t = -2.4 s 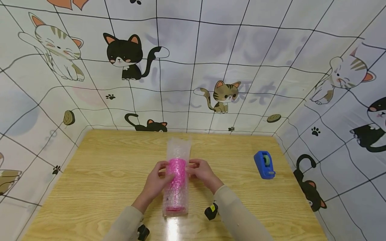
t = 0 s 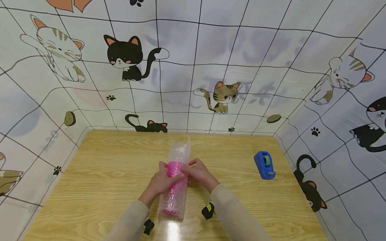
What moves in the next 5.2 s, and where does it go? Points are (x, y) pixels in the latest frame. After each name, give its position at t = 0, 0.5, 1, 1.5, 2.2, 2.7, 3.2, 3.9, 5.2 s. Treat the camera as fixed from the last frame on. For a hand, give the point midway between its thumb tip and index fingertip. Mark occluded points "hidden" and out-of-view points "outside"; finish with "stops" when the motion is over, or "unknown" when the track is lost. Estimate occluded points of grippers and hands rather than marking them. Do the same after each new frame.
right hand: (187, 166) (187, 166) (190, 167) (212, 165) (243, 158) (275, 155) (280, 167) (273, 176) (274, 177)

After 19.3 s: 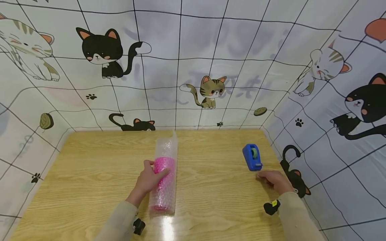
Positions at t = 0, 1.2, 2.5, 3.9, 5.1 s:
right hand: (261, 177) (225, 170) (171, 167) stops

